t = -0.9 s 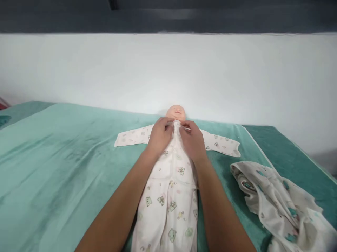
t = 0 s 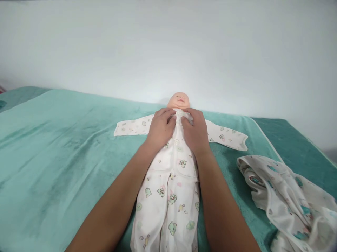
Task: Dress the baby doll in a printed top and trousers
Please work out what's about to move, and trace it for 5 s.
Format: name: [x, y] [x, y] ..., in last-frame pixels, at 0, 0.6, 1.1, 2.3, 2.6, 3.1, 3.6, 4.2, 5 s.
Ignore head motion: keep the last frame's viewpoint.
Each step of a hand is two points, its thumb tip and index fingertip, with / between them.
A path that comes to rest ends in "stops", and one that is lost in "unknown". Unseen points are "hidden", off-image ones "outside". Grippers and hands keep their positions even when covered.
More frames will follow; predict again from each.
left hand: [174, 116]/[179, 114] [174, 117]/[183, 115] [172, 122]/[179, 122] [170, 131]/[180, 123] [170, 131]/[180, 124] [169, 133]/[182, 128] [169, 133]/[182, 132] [169, 136]/[174, 138] [173, 142]/[175, 145]
right hand: [185, 118]/[182, 111] [183, 118]/[182, 111] [192, 122]/[183, 123] [184, 133]/[177, 127] [186, 133]/[182, 127] [187, 133]/[182, 123] [184, 134]/[180, 126] [190, 135]/[184, 137] [180, 139]/[180, 143]

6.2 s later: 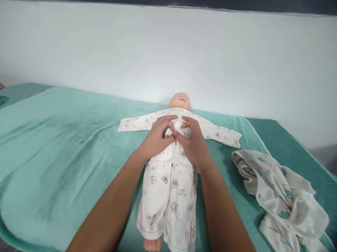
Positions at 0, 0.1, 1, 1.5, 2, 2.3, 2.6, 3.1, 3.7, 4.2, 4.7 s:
white printed baby top: [176, 141] [176, 141] [158, 137] [159, 138] [157, 137] [148, 135] [147, 136] [204, 140] [203, 141] [202, 155] [205, 148]
left hand: [173, 135]/[175, 133] [172, 132]/[173, 128] [153, 117]/[150, 117] [163, 121]/[159, 121] [155, 119]/[153, 124] [145, 117]/[143, 121] [144, 119]/[142, 121] [137, 124]/[140, 121] [156, 124]/[164, 116] [156, 121]/[161, 111] [145, 119]/[151, 114]
right hand: [177, 132]/[183, 129] [178, 132]/[183, 130] [206, 124]/[205, 129] [190, 126]/[192, 117] [195, 129]/[194, 114] [199, 135]/[189, 121] [203, 135]/[195, 122] [215, 136]/[213, 123] [196, 134]/[200, 117] [196, 126]/[195, 115] [199, 126]/[204, 117]

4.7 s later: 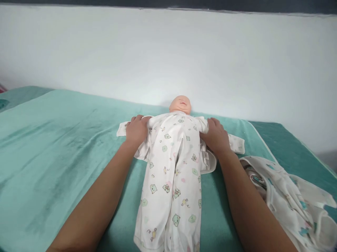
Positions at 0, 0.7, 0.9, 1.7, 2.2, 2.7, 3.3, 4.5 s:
baby doll: [176, 143] [176, 143] [176, 143] [176, 143] [178, 145] [184, 146] [192, 142] [177, 142]
white printed baby top: [206, 154] [206, 157] [207, 155] [209, 152] [208, 135] [152, 146] [158, 144] [149, 142]
left hand: [144, 123]/[151, 118] [152, 127]/[154, 115] [151, 127]/[153, 117] [148, 128]/[150, 119] [149, 128]/[150, 119] [148, 128]/[149, 121] [151, 128]/[147, 124] [136, 123]/[138, 121]
right hand: [200, 130]/[205, 121] [200, 129]/[197, 127] [199, 131]/[200, 129] [203, 128]/[198, 114] [153, 127]/[151, 121] [156, 127]/[156, 122] [162, 118]/[164, 117] [207, 128]/[206, 120]

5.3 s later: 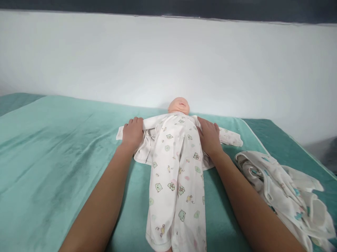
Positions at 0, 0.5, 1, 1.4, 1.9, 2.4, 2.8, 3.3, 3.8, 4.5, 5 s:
baby doll: [179, 143] [179, 143] [179, 142] [173, 131] [165, 136] [166, 141] [167, 138] stops
white printed baby top: [147, 146] [203, 149] [205, 145] [206, 147] [200, 144] stops
white printed baby trousers: [177, 178] [177, 178] [177, 178] [177, 178] [177, 178] [177, 178] [171, 179] [166, 187] [168, 194] [168, 202] [169, 210]
left hand: [139, 127]/[142, 122] [138, 130]/[141, 122] [193, 124]/[196, 122] [200, 134]/[202, 132] [186, 119]/[190, 116] [188, 124]/[192, 119] [157, 121]/[157, 116] [164, 125]/[159, 129] [169, 129]/[158, 138] [153, 149]/[144, 153] [148, 159]/[141, 166]
right hand: [198, 127]/[195, 118] [208, 128]/[204, 122] [209, 126]/[205, 129] [212, 127]/[208, 127] [215, 128]/[212, 127] [222, 123]/[223, 121] [189, 127]/[187, 121] [180, 132]/[181, 124] [176, 136]/[185, 132] [183, 150]/[193, 150] [186, 161]/[196, 164]

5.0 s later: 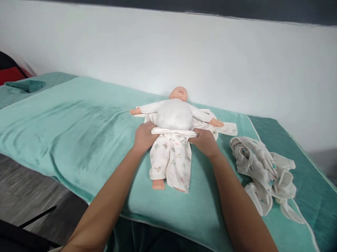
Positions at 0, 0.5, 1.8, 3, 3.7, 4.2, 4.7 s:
white printed baby trousers: [171, 156] [172, 157] [166, 170] [159, 229] hidden hidden hidden
left hand: [159, 130]/[153, 134] [163, 139]/[158, 133] [160, 175]/[156, 151] [147, 222]/[160, 194] unknown
right hand: [188, 136]/[195, 140] [185, 142]/[184, 137] [176, 179]/[186, 156] [178, 211]/[178, 205] outside unknown

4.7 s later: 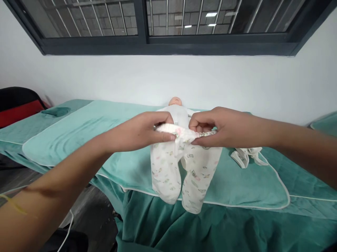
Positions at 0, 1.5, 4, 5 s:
baby doll: [176, 117] [176, 117] [129, 111] [129, 108]
white printed baby top: [192, 113] [192, 113] [192, 113] [185, 116]
white printed baby trousers: [183, 160] [181, 118] [149, 143] [176, 140]
left hand: [177, 136]/[167, 136] [186, 125]/[182, 115] [119, 110]/[118, 114] [176, 127]/[178, 127]
right hand: [192, 143]/[196, 139] [188, 77]/[193, 74] [144, 99]/[148, 103] [187, 126]/[187, 128]

